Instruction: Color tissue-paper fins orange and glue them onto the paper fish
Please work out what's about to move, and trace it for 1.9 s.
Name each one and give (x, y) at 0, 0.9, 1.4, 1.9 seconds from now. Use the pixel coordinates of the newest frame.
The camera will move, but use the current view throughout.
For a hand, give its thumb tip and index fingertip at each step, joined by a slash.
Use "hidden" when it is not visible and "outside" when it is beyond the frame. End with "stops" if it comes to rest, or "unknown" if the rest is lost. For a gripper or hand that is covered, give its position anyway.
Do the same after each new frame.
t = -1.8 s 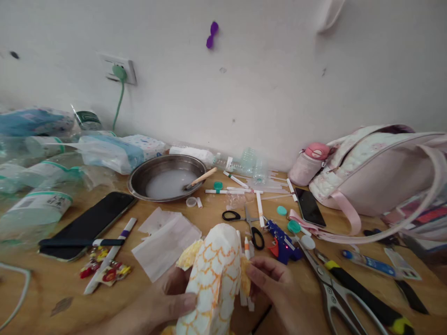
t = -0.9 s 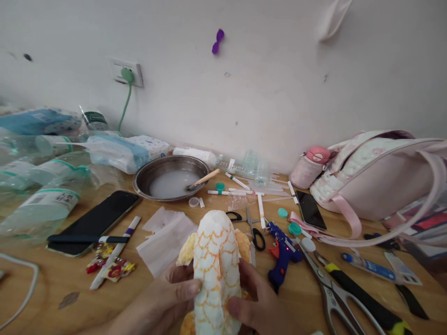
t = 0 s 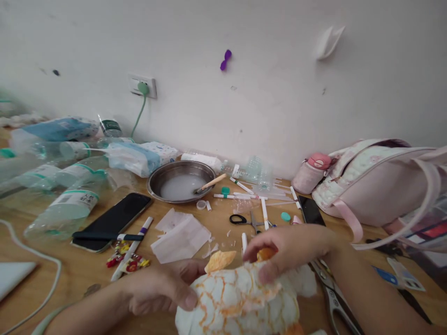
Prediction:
white paper fish with orange scales and fins: (239, 298) (224, 236) (223, 236) (218, 227)
left hand: (201, 307)/(232, 277) (209, 257)/(220, 231) (210, 250)/(221, 235) (203, 236)/(215, 231)
right hand: (257, 277)/(248, 263) (239, 252)/(241, 265) (238, 252)/(240, 267) (275, 247)/(292, 291)

